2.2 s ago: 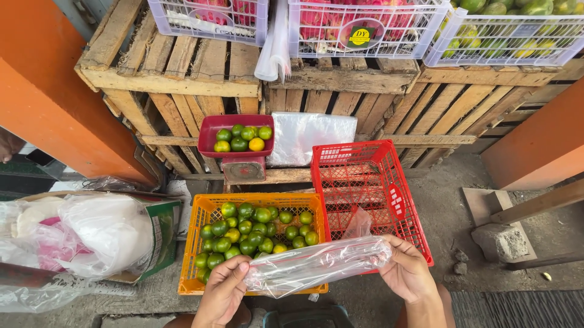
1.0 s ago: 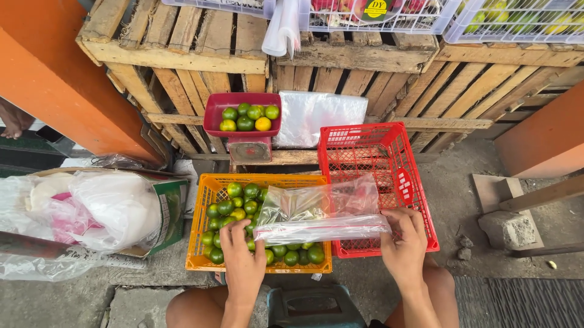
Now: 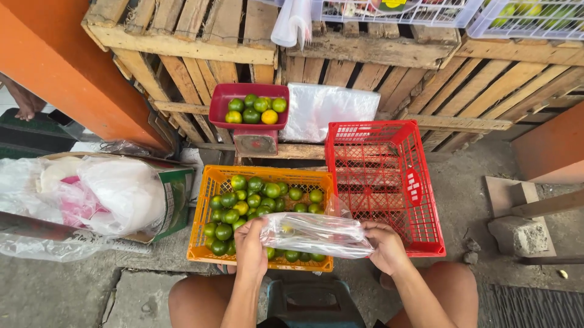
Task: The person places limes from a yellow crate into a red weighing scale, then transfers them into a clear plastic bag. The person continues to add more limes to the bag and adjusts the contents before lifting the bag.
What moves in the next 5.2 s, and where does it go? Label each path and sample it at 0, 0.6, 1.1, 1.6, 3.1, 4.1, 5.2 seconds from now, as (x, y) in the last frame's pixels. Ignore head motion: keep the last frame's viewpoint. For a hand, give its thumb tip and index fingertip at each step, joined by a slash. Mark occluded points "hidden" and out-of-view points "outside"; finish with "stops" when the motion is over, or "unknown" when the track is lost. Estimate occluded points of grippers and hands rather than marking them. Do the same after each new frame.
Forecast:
clear plastic bag: (316, 234) (332, 239) (332, 238) (325, 226) (327, 242) (302, 240) (328, 238)
left hand: (266, 220)/(265, 231) (288, 236)/(291, 243) (293, 248)/(285, 242) (264, 235)/(261, 221) (266, 244)/(274, 246) (247, 241)/(246, 234) (284, 250)/(282, 239)
right hand: (364, 234)/(360, 228) (381, 220)/(378, 230) (395, 234)/(384, 219) (387, 232)/(394, 217) (388, 237)/(382, 227) (355, 251)/(351, 230) (337, 281)/(338, 271)

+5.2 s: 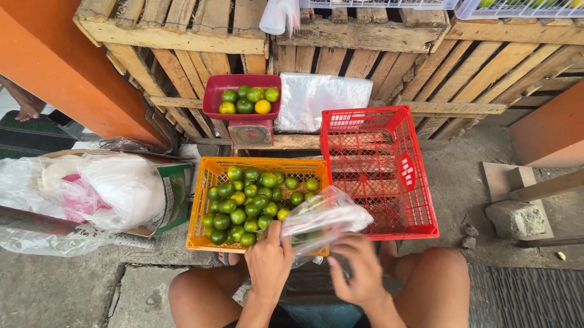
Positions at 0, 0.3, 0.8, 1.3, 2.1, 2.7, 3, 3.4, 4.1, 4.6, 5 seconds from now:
clear plastic bag: (324, 221) (337, 226) (329, 237) (331, 239) (312, 243) (396, 217) (383, 213) (368, 215) (381, 207) (376, 209) (376, 210)
left hand: (282, 234)/(279, 224) (297, 253)/(291, 238) (295, 249)/(290, 240) (303, 253)/(306, 231) (276, 246)/(274, 233) (339, 216)/(347, 201) (375, 222)/(386, 212) (372, 230)/(374, 216) (358, 217)/(354, 209) (375, 223)/(378, 219) (285, 232)/(292, 223)
right hand: (332, 258)/(333, 250) (342, 235)/(343, 220) (289, 282)/(287, 249) (299, 275)/(290, 265) (337, 238)/(354, 206) (441, 215)/(438, 196) (421, 205)/(415, 194) (394, 207)/(391, 205) (383, 229)/(387, 199) (387, 208)/(383, 199) (391, 213)/(386, 209)

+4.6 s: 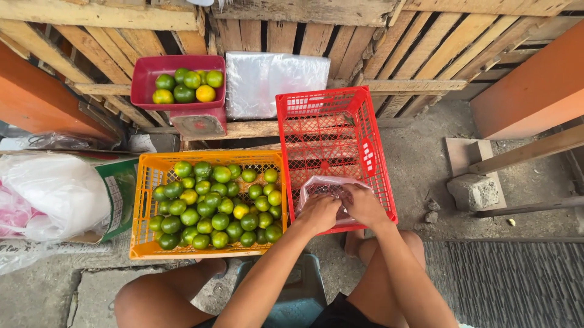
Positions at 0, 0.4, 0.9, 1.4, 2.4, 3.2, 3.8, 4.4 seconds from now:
clear plastic bag: (333, 199) (329, 203) (311, 204) (311, 204) (311, 204) (335, 200) (322, 203) (322, 203)
small green lime: hidden hidden hidden hidden (327, 187) (311, 197) (304, 198) (304, 198)
left hand: (334, 212)/(338, 207) (234, 233)/(242, 223) (195, 242)/(185, 228) (195, 221)/(183, 210) (193, 224)/(180, 213) (232, 220)/(216, 207) stops
right hand: (345, 197)/(340, 187) (346, 204)/(342, 199) (239, 246)/(234, 240) (196, 133)/(194, 120) (327, 191)/(333, 182) (311, 204)/(310, 195) (247, 147)/(250, 139) (221, 92)/(212, 73)

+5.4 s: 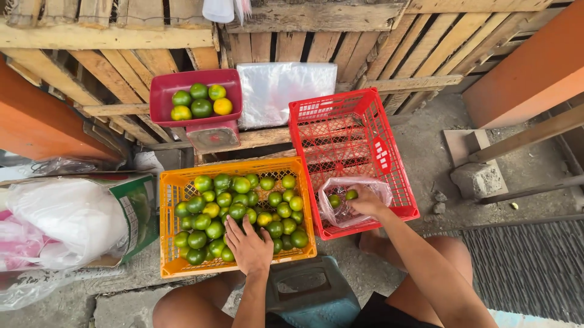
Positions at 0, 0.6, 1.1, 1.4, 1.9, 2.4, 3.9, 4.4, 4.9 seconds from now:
clear plastic bag: (353, 201) (350, 200) (343, 201) (303, 198) stops
yellow-green lime: (351, 194) (326, 194) stops
yellow lime: (223, 107) (223, 107) (223, 107) (223, 107) (218, 103) (250, 96) (339, 210) stops
right hand: (347, 203)/(347, 193) (343, 207)/(342, 199) (341, 213)/(333, 198) (307, 155)/(309, 155) (214, 112)/(224, 89) (244, 101)/(252, 89) (315, 151)/(313, 148) (226, 100)/(219, 84) (220, 95)/(217, 76)

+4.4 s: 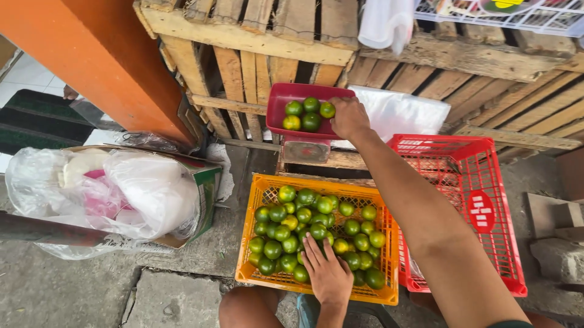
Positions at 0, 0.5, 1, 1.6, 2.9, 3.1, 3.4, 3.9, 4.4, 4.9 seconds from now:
clear plastic bag: (412, 262) (412, 262) (412, 262) (428, 248) (452, 254) (452, 254) (452, 254) (452, 254) (452, 254) (450, 260)
light green lime: (328, 109) (344, 106) (445, 246) (432, 254) hidden hidden (434, 259) stops
dark green lime: (311, 122) (311, 122) (311, 122) (311, 122) (306, 118) (308, 115) (372, 139) (459, 255) (431, 243) (419, 246)
right hand: (333, 120)/(329, 103) (339, 116)/(341, 97) (445, 257)/(447, 239) (443, 258)/(431, 248) (299, 126)/(315, 108) (303, 124)/(315, 106) (360, 151)/(371, 127) (450, 263)/(456, 245) (427, 253)/(429, 234) (422, 254)/(420, 239)

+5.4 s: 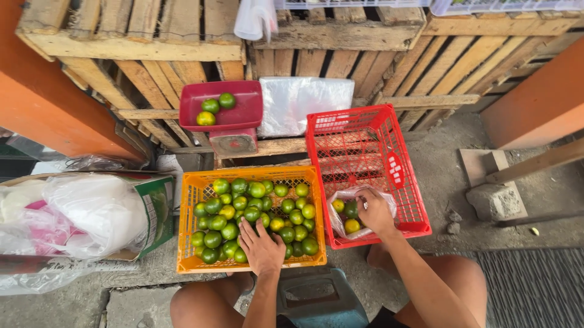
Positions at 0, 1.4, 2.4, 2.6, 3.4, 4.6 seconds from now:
clear plastic bag: (360, 213) (340, 210) (356, 211) stops
green lime: (226, 100) (272, 131) (364, 204) stops
green lime: (210, 106) (210, 106) (210, 106) (210, 106) (210, 106) (371, 182)
right hand: (361, 200)/(357, 196) (279, 143)/(284, 121) (363, 211)/(367, 198) (362, 210)/(365, 198) (229, 119)/(223, 103) (365, 190)/(372, 175)

